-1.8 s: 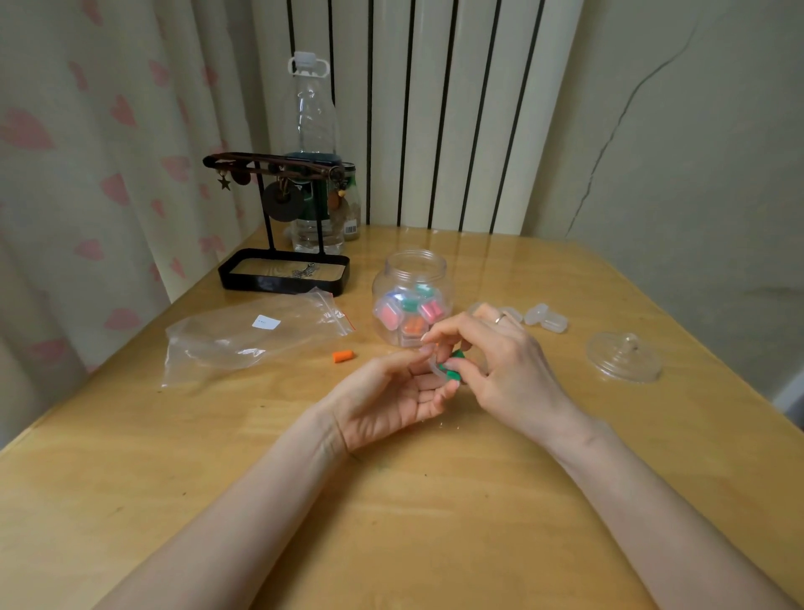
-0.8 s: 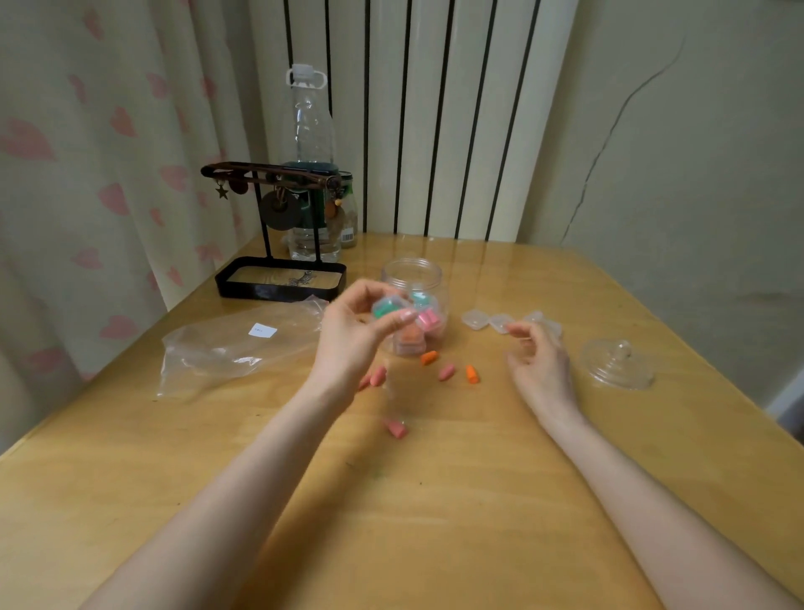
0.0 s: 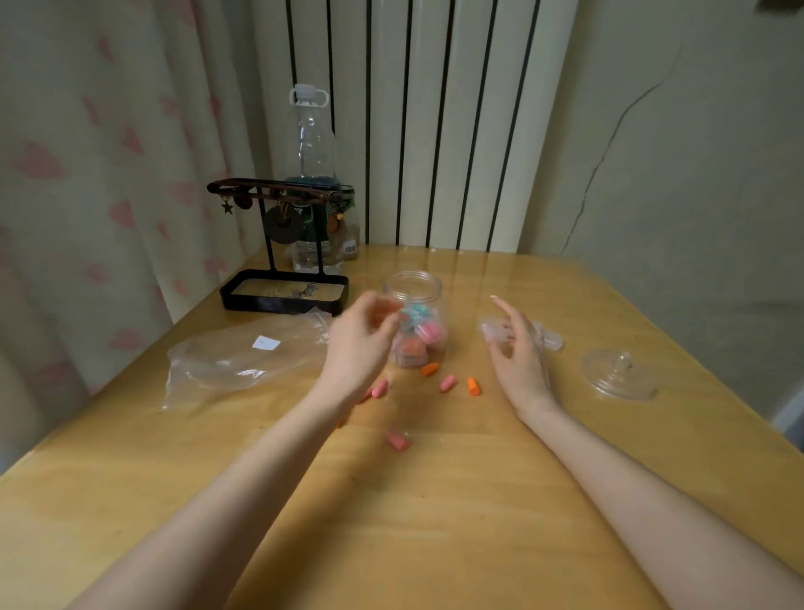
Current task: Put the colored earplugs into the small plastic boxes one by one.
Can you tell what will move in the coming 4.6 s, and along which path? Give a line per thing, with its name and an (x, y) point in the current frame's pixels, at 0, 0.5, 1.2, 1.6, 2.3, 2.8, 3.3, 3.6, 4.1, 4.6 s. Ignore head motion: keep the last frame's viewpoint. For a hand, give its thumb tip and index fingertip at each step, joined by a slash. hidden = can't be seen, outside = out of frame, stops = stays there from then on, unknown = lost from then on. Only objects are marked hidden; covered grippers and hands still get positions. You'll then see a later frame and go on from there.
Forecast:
small clear plastic box: (491, 330) (433, 389) (436, 397) (436, 382) (368, 319) (359, 320) (361, 319) (362, 319) (389, 343) (416, 387)
pink earplug: (447, 382) hidden hidden hidden hidden (418, 418) (410, 439) (405, 433) (420, 387) (432, 377)
pink earplug: (398, 441) (398, 441) (398, 441) (398, 441) (398, 441) (398, 441) (398, 441) (392, 443) (408, 389) (420, 382)
left hand: (396, 315)/(402, 307) (440, 393)/(441, 365) (450, 399)/(445, 375) (432, 390)/(440, 366) (353, 320)/(362, 309) (346, 320)/(354, 309) (348, 320)/(355, 308) (348, 322)/(355, 311) (371, 336)/(387, 329) (413, 381)/(438, 388)
right hand: (487, 335)/(489, 301) (434, 409)/(421, 375) (441, 415)/(429, 384) (440, 390)/(432, 359) (440, 384)/(437, 381) (415, 423)/(410, 419) (403, 470)/(376, 420) (402, 446)/(391, 430) (410, 406)/(402, 383) (427, 393)/(418, 372)

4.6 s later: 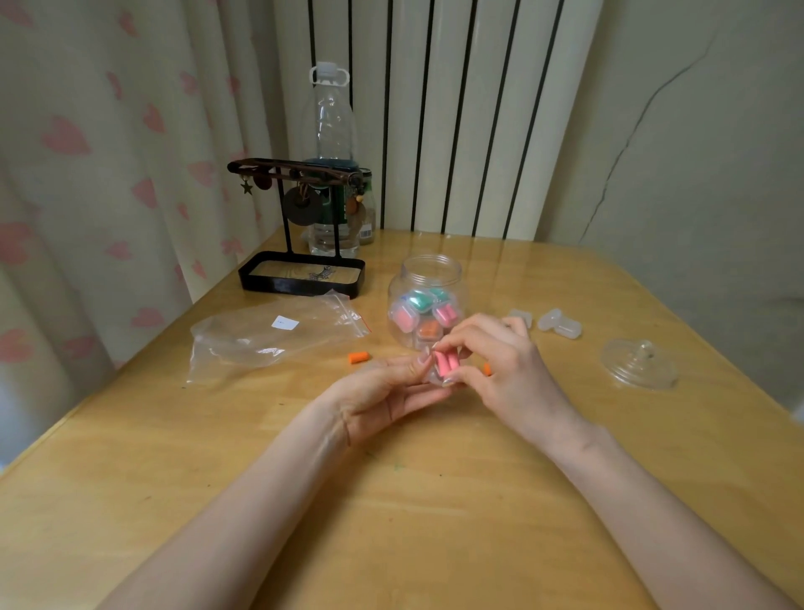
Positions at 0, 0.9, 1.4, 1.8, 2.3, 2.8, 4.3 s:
small clear plastic box: (438, 367) (423, 359) (426, 237) (431, 270) stops
small clear plastic box: (520, 317) (520, 317) (517, 322) (515, 325) (457, 372) (463, 384) (471, 368)
left hand: (434, 362)/(459, 369) (430, 335)/(436, 354) (440, 234)/(420, 228) (430, 291)/(427, 278) (460, 381)/(468, 359) (469, 395)/(479, 364) (459, 356)/(490, 363)
right hand: (448, 374)/(439, 353) (523, 305)/(514, 295) (501, 328)/(502, 306) (504, 330)/(504, 312) (453, 394)/(444, 357) (466, 406)/(444, 368) (474, 390)/(452, 341)

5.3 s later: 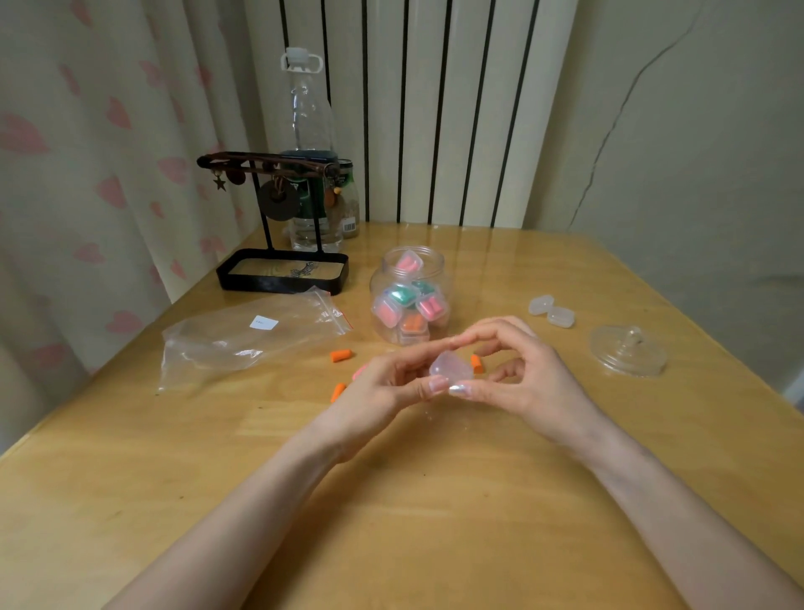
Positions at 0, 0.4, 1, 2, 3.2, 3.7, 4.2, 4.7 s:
small clear plastic box: (450, 371) (450, 384) (446, 390) hidden (321, 284) (346, 290) (385, 308) (418, 335)
orange earplug: (431, 346) (431, 346) (431, 346) hidden (430, 349) (495, 354) (486, 358) (438, 342)
orange earplug: (476, 363) (476, 363) (476, 363) (476, 363) (476, 363) (476, 363) (475, 360) (425, 345)
left hand: (455, 381)/(466, 342) (453, 394)/(467, 371) (452, 400)/(465, 377) (457, 367)/(457, 369) (300, 281)/(311, 285) (330, 288)/(339, 287) (368, 308)/(377, 310) (407, 332)/(437, 323)
right hand: (451, 393)/(451, 350) (451, 410)/(438, 372) (441, 415)/(447, 385) (448, 383)/(420, 350) (430, 350)/(428, 343) (492, 380)/(490, 353) (472, 377)/(472, 355) (422, 364)/(417, 331)

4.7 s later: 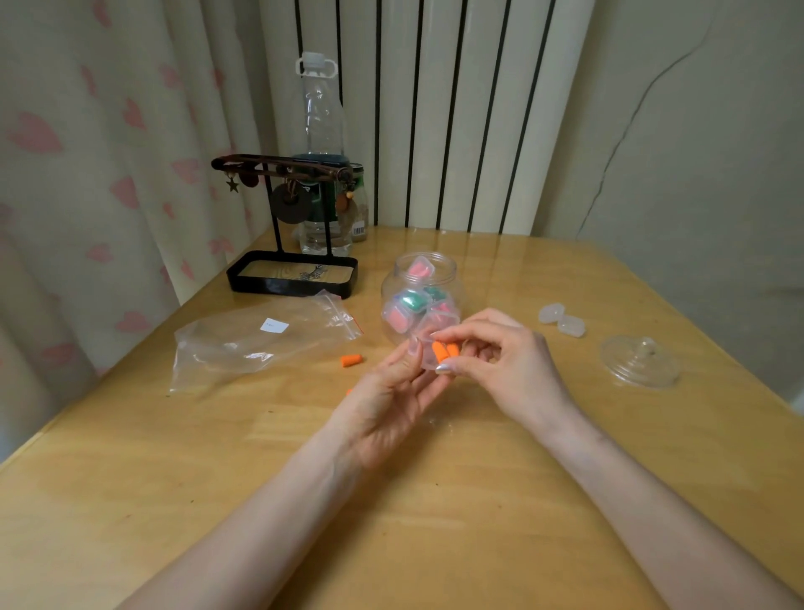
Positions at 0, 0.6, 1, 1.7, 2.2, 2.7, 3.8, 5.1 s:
small clear plastic box: (433, 342) (436, 344) (435, 341) (442, 360) (427, 265) (420, 306) stops
small clear plastic box: (551, 313) (551, 313) (551, 313) (551, 313) (547, 321) (545, 325) (475, 355) (439, 353)
orange earplug: (452, 350) (442, 353) (433, 352) hidden hidden hidden hidden hidden
orange earplug: (350, 360) (350, 360) (350, 360) (350, 360) hidden hidden (364, 374) hidden
orange earplug: (349, 397) (349, 397) (349, 397) (349, 397) hidden hidden (390, 394) hidden
left hand: (422, 338)/(451, 330) (432, 347)/(462, 347) (430, 349)/(452, 347) (432, 340)/(454, 349) (393, 349)/(400, 353) (382, 345)/(388, 346) (397, 413)/(381, 359) (448, 351)/(460, 341)
right hand: (435, 371)/(431, 338) (441, 358)/(439, 350) (442, 355)/(446, 361) (433, 370)/(433, 346) (435, 248)/(438, 231) (541, 323)/(534, 317) (473, 369)/(464, 335) (458, 362)/(466, 362)

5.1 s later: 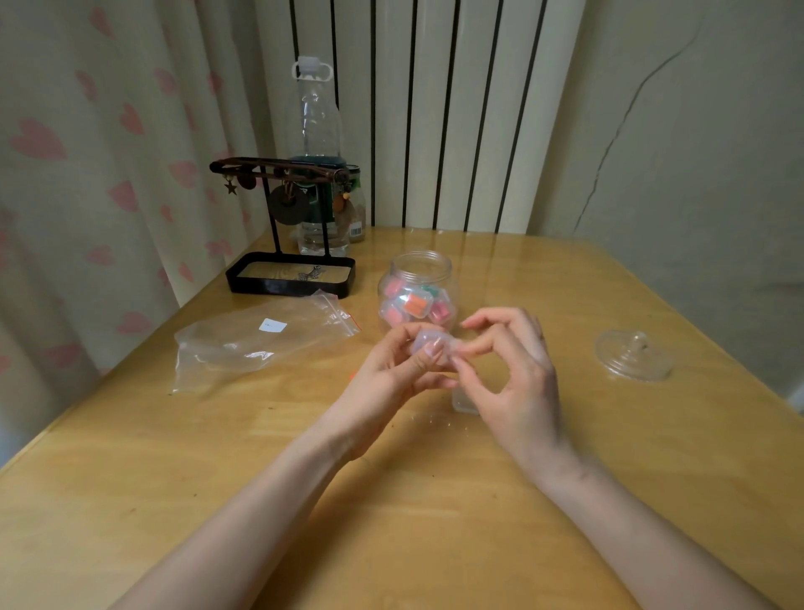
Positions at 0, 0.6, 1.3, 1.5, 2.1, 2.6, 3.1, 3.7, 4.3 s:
small clear plastic box: (435, 348) (435, 355) (452, 383) (451, 382) (440, 348) (346, 288) (346, 287) (386, 330) (396, 356)
pink earplug: (390, 370) (390, 370) (390, 370) (390, 370) (390, 370) (390, 370) (384, 368) (430, 318) (431, 313)
pink earplug: (372, 374) (372, 374) (372, 374) (372, 374) (372, 374) (372, 374) (370, 375) (412, 320) (399, 366)
left hand: (443, 346)/(455, 336) (447, 349)/(454, 343) (461, 380)/(478, 364) (460, 379)/(481, 363) (426, 353)/(450, 327) (336, 291)/(342, 276) (335, 290)/(341, 276) (382, 326)/(393, 323) (394, 334)/(405, 348)
right hand: (452, 356)/(461, 356) (442, 367)/(451, 363) (447, 403)/(430, 353) (450, 405)/(430, 356) (469, 340)/(455, 313) (414, 372)/(381, 366) (381, 368)/(374, 361) (423, 328)/(424, 327) (428, 323)/(417, 311)

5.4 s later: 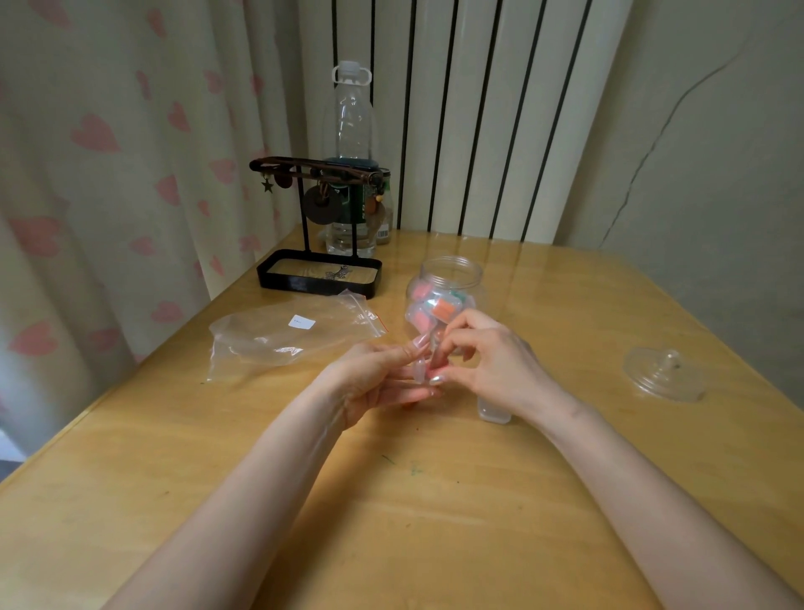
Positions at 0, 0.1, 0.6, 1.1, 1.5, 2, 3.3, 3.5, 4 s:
small clear plastic box: (428, 360) (429, 359) (423, 369) (464, 273) hidden hidden hidden hidden hidden
small clear plastic box: (494, 410) (494, 410) (494, 410) (494, 410) (486, 391) (460, 362) (466, 344) (466, 356) (470, 360)
left hand: (431, 343)/(439, 362) (431, 341)/(441, 362) (442, 344)/(439, 358) (402, 330)/(408, 339) (426, 346)/(433, 352) (460, 365)/(474, 329) (464, 342)/(477, 321) (475, 361)/(483, 338) (477, 384)/(489, 343)
right hand: (428, 375)/(437, 369) (427, 373)/(434, 365) (423, 394)/(414, 332) (468, 266)/(489, 237) (472, 410)/(475, 383) (462, 383)/(448, 342) (460, 375)/(463, 337) (461, 385)/(460, 354) (463, 391)/(479, 367)

